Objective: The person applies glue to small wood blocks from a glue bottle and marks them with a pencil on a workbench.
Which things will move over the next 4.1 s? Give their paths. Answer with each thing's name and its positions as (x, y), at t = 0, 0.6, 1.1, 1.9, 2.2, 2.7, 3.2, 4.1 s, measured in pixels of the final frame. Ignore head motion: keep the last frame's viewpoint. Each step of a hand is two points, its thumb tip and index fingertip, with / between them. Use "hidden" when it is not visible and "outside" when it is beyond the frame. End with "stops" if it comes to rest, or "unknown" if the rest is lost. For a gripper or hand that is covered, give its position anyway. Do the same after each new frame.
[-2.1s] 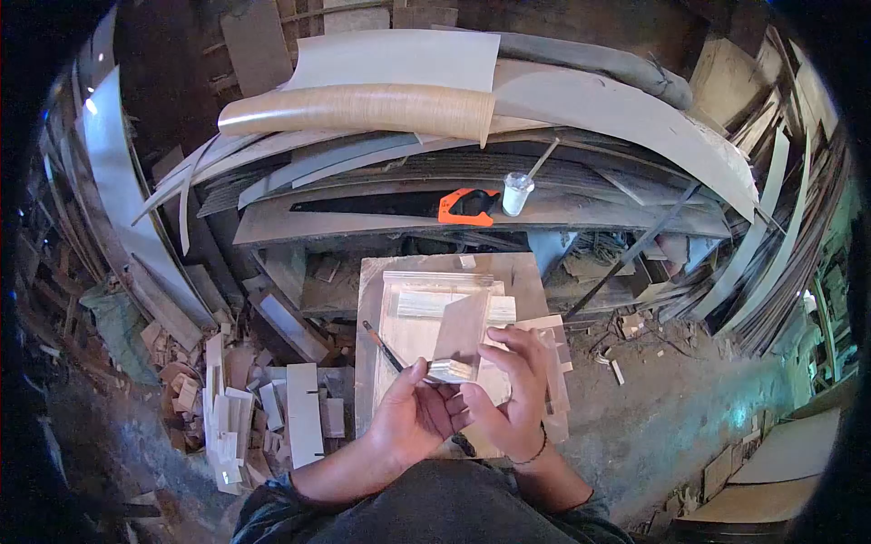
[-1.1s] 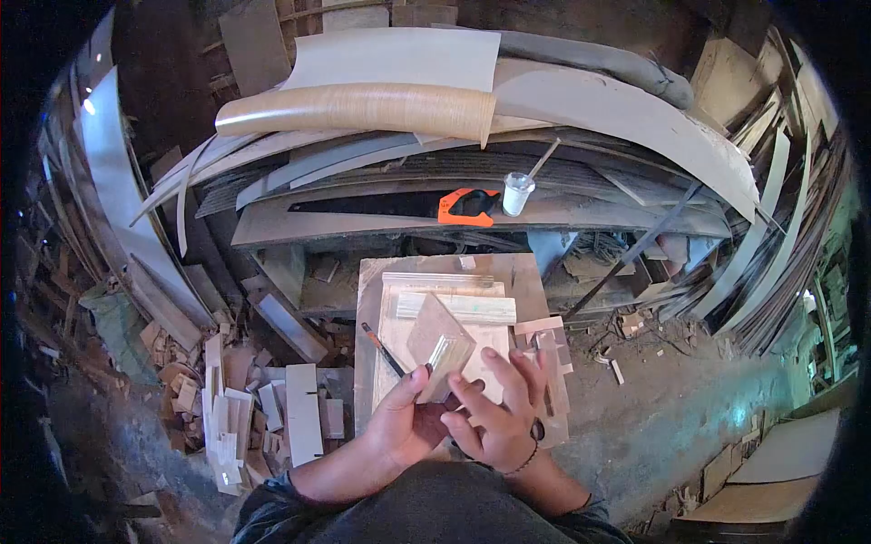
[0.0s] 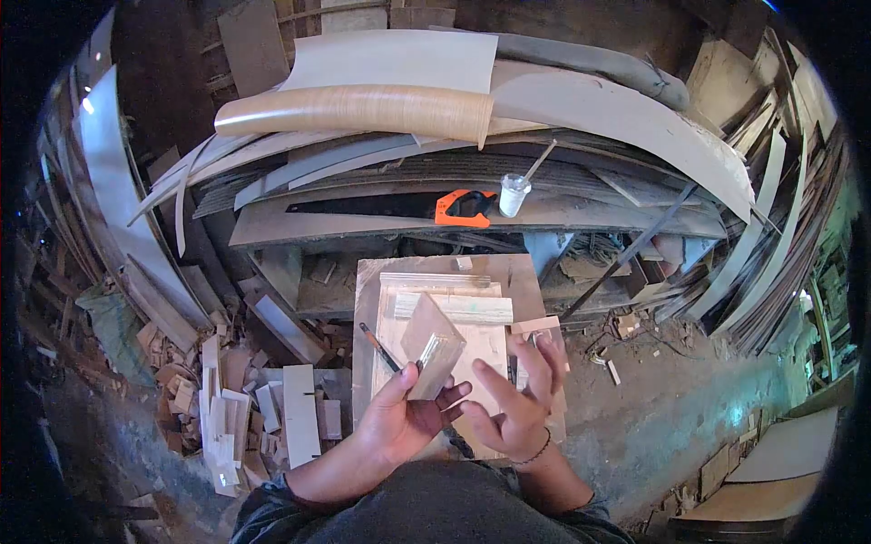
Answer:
square plywood panel with attached edge block: (433, 344) (413, 342) (416, 349) (440, 385) (438, 365) (454, 350) stops
left hand: (401, 363)/(442, 358) (377, 356)/(428, 363) (390, 365)/(437, 357) (434, 434)/(433, 378) (416, 384)/(406, 351) (438, 370)/(431, 341) (433, 378)/(429, 346) (432, 379)/(425, 351)
right hand: (460, 408)/(472, 368) (430, 432)/(428, 405) (429, 404)/(436, 384) (489, 377)/(502, 329) (469, 373)/(473, 338) (490, 356)/(494, 345) (558, 364)/(562, 358) (520, 388)/(540, 364)

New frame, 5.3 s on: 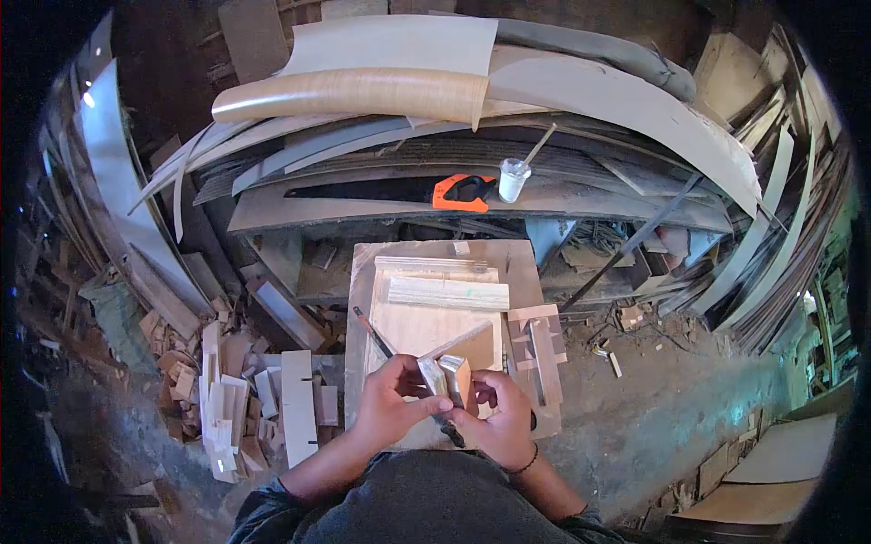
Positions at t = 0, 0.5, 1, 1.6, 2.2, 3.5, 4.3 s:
square plywood panel with attached edge block: (453, 351) (476, 371) (491, 389) (483, 384) (488, 386) (465, 352) (444, 353)
small narrow plywood block: (457, 381) (464, 396) (475, 415) (468, 410) (471, 412) (450, 384) (484, 356)
left hand: (448, 401)/(429, 372) (460, 428)/(445, 379) (465, 427)/(460, 387) (458, 423)/(454, 383) (460, 427)/(458, 385) (435, 372)/(424, 337) (439, 355)/(425, 331)
right hand: (451, 411)/(473, 378) (465, 416)/(479, 398) (474, 421)/(486, 408) (473, 419)/(483, 405) (473, 422)/(484, 409) (467, 427)/(476, 378) (511, 381)/(506, 367)

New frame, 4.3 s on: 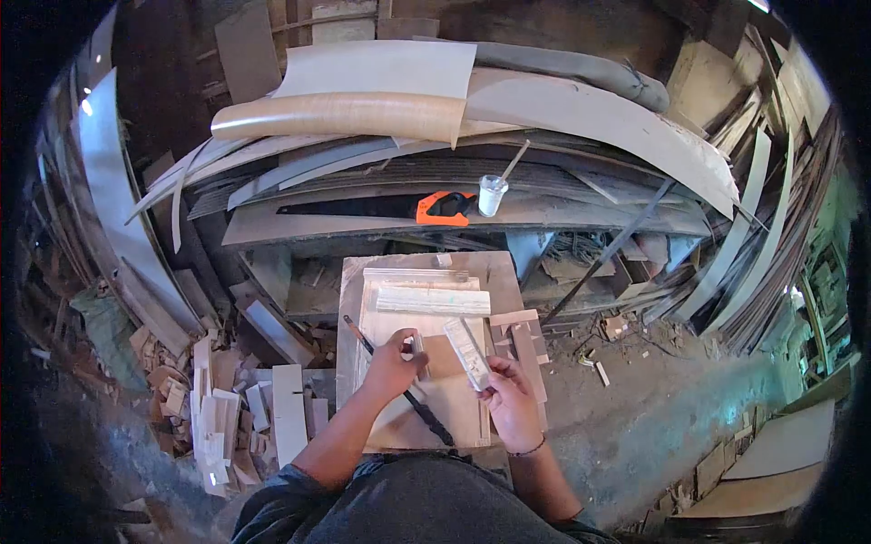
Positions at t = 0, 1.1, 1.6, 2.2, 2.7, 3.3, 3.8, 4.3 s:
square plywood panel with attached edge block: (430, 355) (442, 347) (442, 347) (442, 347) (442, 347) (442, 347) (433, 352) (437, 338)
small narrow plywood block: (467, 354) (433, 367) (416, 357) (395, 354) (402, 354) (423, 354) (448, 355) (427, 356)
thin dark flat strip: hidden hidden (456, 351) (441, 387) (445, 397) (439, 398) stops
left hand: (426, 356)/(411, 335) (431, 384)/(443, 385) (411, 361)/(429, 369) (385, 352)/(405, 364) (390, 353)/(417, 358) (420, 373)/(422, 351) (420, 382)/(413, 321) (414, 374)/(396, 329)
right hand: (494, 376)/(488, 363) (439, 404)/(443, 402) (467, 376)/(473, 374) (464, 388)/(465, 382) (466, 390)/(468, 385) (434, 383)/(437, 370) (457, 379)/(467, 366) (450, 371)/(454, 352)

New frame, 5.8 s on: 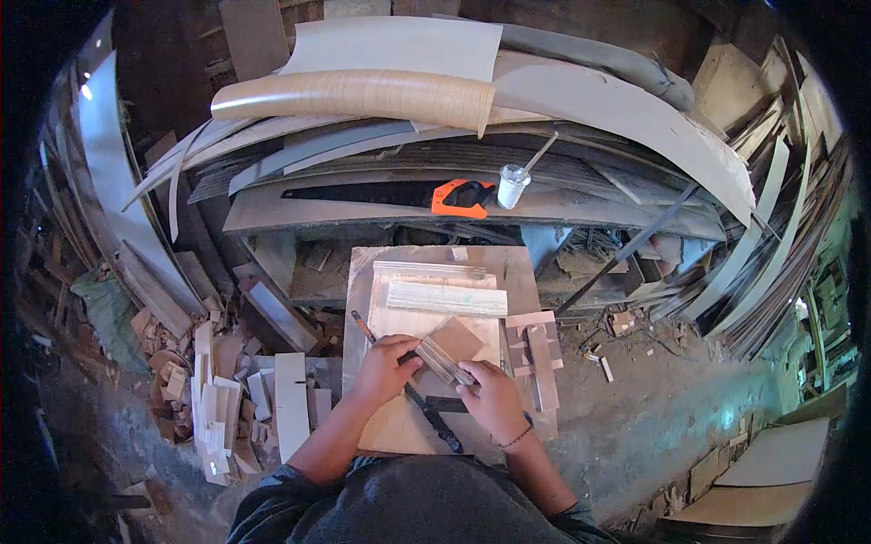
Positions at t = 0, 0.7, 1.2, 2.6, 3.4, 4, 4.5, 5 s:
green and black patterned pencil: hidden hidden hidden hidden hidden (505, 388) (506, 369) (505, 343)
left hand: (418, 362)/(417, 342) (418, 363)/(416, 344) (419, 362)/(416, 345) (422, 385)/(413, 358) (414, 380)/(403, 354) (430, 387)/(429, 357) stops
right hand: (462, 389)/(463, 365) (460, 385)/(461, 363) (458, 384)/(462, 364) (456, 387)/(456, 362) (457, 387)/(456, 362) (529, 381)/(532, 367) (509, 377)/(507, 347) (507, 357)/(509, 344)

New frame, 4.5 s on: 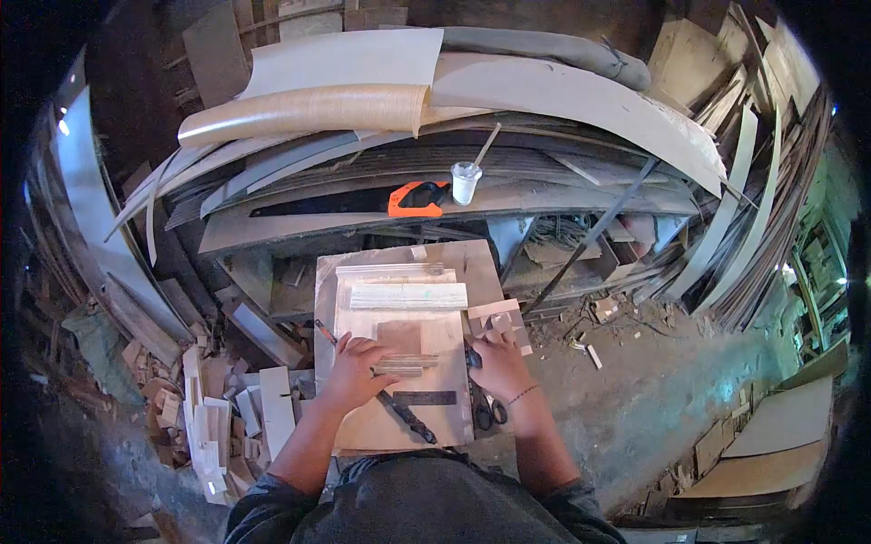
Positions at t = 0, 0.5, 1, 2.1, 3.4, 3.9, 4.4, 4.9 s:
green and black patterned pencil: (471, 359) (468, 334) (464, 369) (441, 391) stops
left hand: (396, 381)/(392, 352) (398, 382)/(390, 351) (394, 381)/(390, 352) (407, 380)/(405, 345) (411, 379)/(411, 353) stops
right hand: (475, 367)/(470, 338) (472, 348)/(473, 334) (469, 368)/(468, 358) (433, 392)/(439, 390) stops

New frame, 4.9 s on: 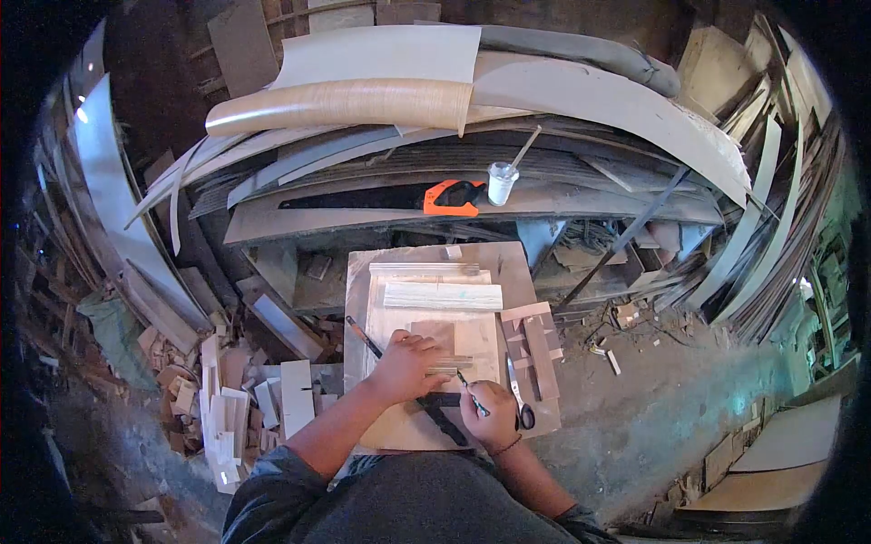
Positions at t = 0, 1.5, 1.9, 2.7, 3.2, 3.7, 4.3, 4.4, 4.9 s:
small narrow plywood block: (438, 366) (439, 366) (439, 364) (445, 356) (441, 370) (434, 393) (436, 379) (436, 380) (439, 388)
green and black patterned pencil: (472, 393) (503, 387) (515, 359) hidden hidden hidden hidden hidden hidden
left hand: (442, 380)/(443, 354) (444, 381)/(445, 356) (429, 365)/(433, 348) (431, 367)/(428, 349) (426, 387)/(426, 361) (418, 407)/(413, 383) (417, 390)/(400, 359) (417, 390)/(400, 360) (414, 401)/(405, 385)
right hand: (465, 392)/(470, 391) (495, 385)/(500, 385) (511, 365)/(521, 360) (476, 361)/(470, 343) (460, 387)/(459, 362) (458, 403)/(468, 385) (463, 391)/(467, 374) (463, 392)/(466, 375) (467, 397)/(470, 381)

